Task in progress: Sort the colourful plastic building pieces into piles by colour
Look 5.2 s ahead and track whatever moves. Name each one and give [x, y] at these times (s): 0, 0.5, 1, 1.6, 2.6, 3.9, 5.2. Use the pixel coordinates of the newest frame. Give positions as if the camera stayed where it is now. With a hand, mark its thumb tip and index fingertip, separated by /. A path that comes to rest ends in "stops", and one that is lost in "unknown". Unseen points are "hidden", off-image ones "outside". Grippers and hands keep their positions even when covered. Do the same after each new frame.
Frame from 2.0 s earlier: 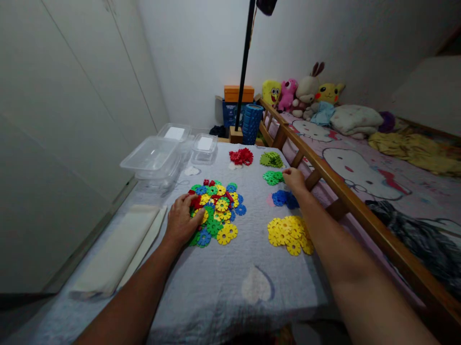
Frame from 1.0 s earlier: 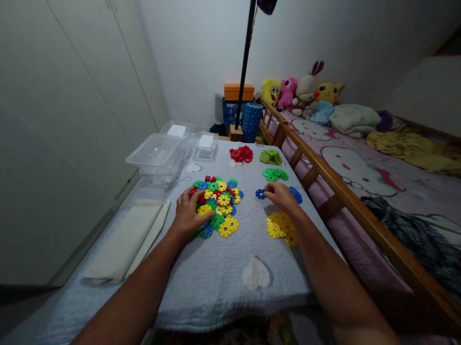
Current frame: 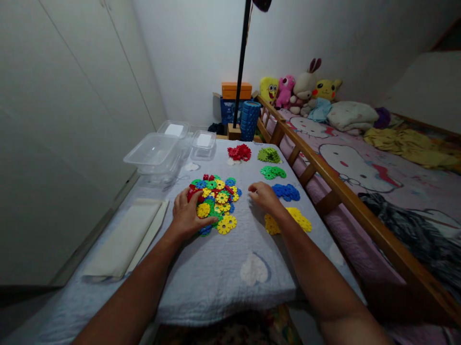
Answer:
blue flower disc: [238, 193] [238, 191] [254, 188] [274, 189] hidden hidden hidden
yellow flower disc: [235, 196] [235, 196] [235, 196] [235, 196] [246, 202] hidden hidden
yellow flower disc: [230, 221] [230, 221] [230, 221] [230, 221] [230, 221] [230, 221] [268, 213]
left hand: [214, 217]/[203, 194] [217, 227]/[208, 195] [216, 225]/[208, 196] [217, 224]/[208, 196] [222, 228]/[212, 197] [226, 223]/[218, 199] [219, 212]/[214, 197]
right hand: [252, 193]/[248, 191] [240, 194]/[238, 191] [258, 187]/[258, 186] [278, 187]/[275, 186] [249, 200]/[248, 200] [257, 204]/[253, 204] [267, 208]/[270, 210]

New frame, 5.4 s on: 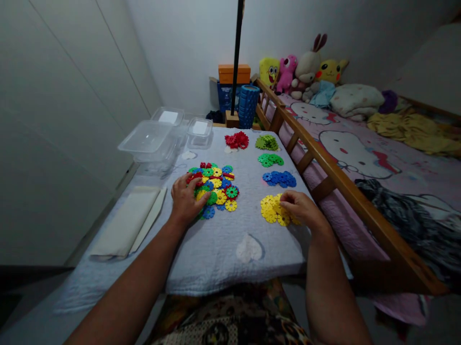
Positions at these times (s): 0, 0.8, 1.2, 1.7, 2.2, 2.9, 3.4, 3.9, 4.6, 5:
green flower disc: [232, 192] [232, 192] [233, 192] [249, 174] hidden hidden hidden hidden hidden hidden
red toothed square piece: hidden hidden hidden [234, 191] [234, 191] [234, 191] [237, 159] [246, 142] hidden hidden
right hand: [280, 203]/[282, 205] [240, 195]/[237, 190] [232, 194]/[232, 189] [252, 172]/[253, 174] unknown

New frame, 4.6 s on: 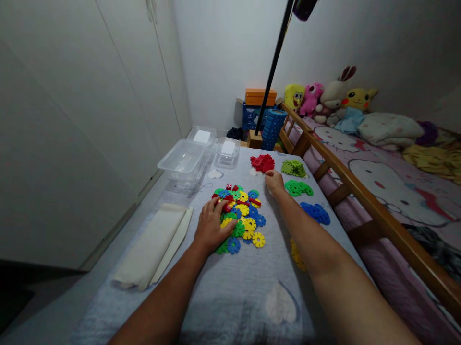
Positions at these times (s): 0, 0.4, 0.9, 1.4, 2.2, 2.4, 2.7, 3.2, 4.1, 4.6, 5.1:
red stick piece: [255, 202] [254, 202] [260, 176] [258, 172] hidden hidden hidden hidden hidden hidden hidden
small red connector: [236, 188] [236, 188] [236, 188] [236, 188] [236, 187] [241, 182] [259, 175] [257, 174] hidden hidden hidden
small red cube connector: [229, 187] [229, 187] [229, 187] [229, 187] [229, 187] [229, 187] [229, 187] [229, 187] [229, 187] [228, 187] [255, 174]
left hand: [233, 220]/[228, 202] [229, 214]/[224, 200] [230, 216]/[225, 200] [231, 217]/[226, 200] [230, 206]/[222, 193] [229, 198]/[223, 189] [227, 191]/[224, 185] [225, 192]/[223, 187] [220, 188]/[221, 186] [218, 189]/[220, 187] [221, 191]/[222, 190]
right hand: [265, 178]/[263, 175] [259, 206]/[258, 205] [263, 181]/[262, 180] [262, 175]/[260, 173] [235, 189]/[234, 187] [242, 183]/[240, 181] [259, 178]/[258, 175] [259, 182]/[256, 173] [256, 180]/[255, 173] [231, 188]/[224, 185] [255, 177]/[252, 173]

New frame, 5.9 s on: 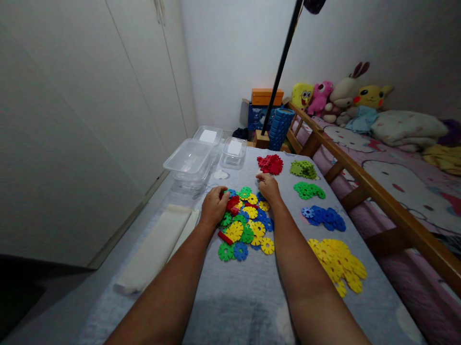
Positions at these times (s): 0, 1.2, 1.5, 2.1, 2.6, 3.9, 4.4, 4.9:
blue flower disc: [260, 196] [261, 195] [260, 193] [280, 195] [320, 212] hidden hidden hidden
blue flower disc: [269, 224] [269, 224] [269, 224] [269, 224] [269, 224] [269, 225] [282, 222] [326, 211]
left hand: [228, 192]/[229, 191] [228, 192]/[229, 190] [228, 192]/[228, 190] [228, 192]/[228, 190] [229, 193]/[228, 191] [230, 194]/[229, 191] [235, 210]/[227, 197] [235, 213]/[231, 201]
right hand: [261, 184]/[254, 178] [262, 196]/[259, 192] [262, 198]/[258, 192] [283, 192]/[279, 191] [325, 212]/[323, 210] [267, 223]/[265, 218] [279, 216]/[281, 217] [327, 207]/[329, 208]

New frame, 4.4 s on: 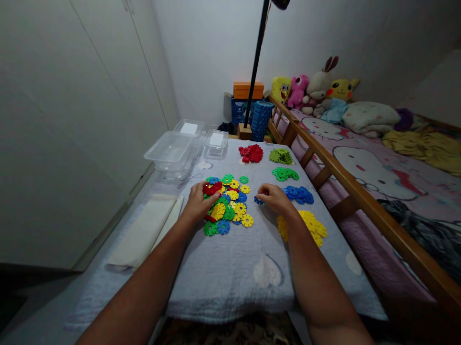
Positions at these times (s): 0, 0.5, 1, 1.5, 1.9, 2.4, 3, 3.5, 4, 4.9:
blue flower disc: [259, 199] [297, 189] hidden hidden hidden hidden hidden hidden hidden hidden
blue flower disc: [242, 197] [242, 197] [242, 197] [242, 197] [244, 197] [274, 187] [291, 192] hidden hidden hidden
yellow flower disc: [245, 189] [245, 189] [245, 189] [245, 189] [245, 189] [245, 189] [245, 189] [245, 189] [245, 192] [302, 211]
right hand: [257, 196]/[259, 197] [299, 185]/[300, 186] [300, 185]/[296, 183] [246, 199]/[239, 193] [247, 201]/[241, 194] [278, 187]/[276, 186] [297, 190]/[294, 188] [256, 193]/[250, 189] [246, 195]/[244, 194] [302, 209]/[299, 208]

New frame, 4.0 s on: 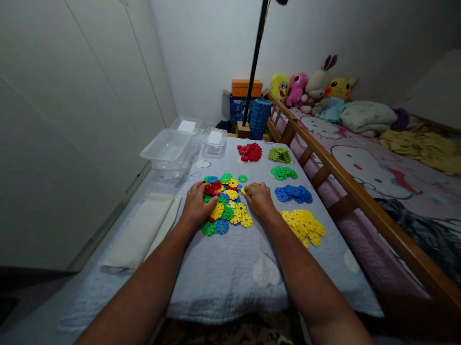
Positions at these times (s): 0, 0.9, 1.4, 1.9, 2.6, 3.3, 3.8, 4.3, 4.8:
yellow flower disc: [244, 191] [301, 210] [300, 212] hidden hidden hidden hidden hidden hidden
yellow flower disc: hidden [241, 208] [241, 208] [241, 208] [241, 208] [240, 208] [270, 200] [320, 216] [318, 215]
left hand: [216, 196]/[212, 186] [216, 196]/[212, 186] [216, 196]/[211, 186] [215, 196]/[211, 186] [216, 196]/[211, 186] [221, 206]/[215, 186] [224, 212]/[217, 187] [220, 204]/[216, 187] [218, 200]/[213, 187]
right hand: [244, 194]/[243, 193] [301, 208]/[298, 207] [298, 212]/[296, 212] [287, 201]/[280, 201] [295, 205]/[287, 204] [244, 212]/[240, 206] [274, 201]/[272, 199] [323, 214]/[319, 212] [321, 214]/[319, 213]

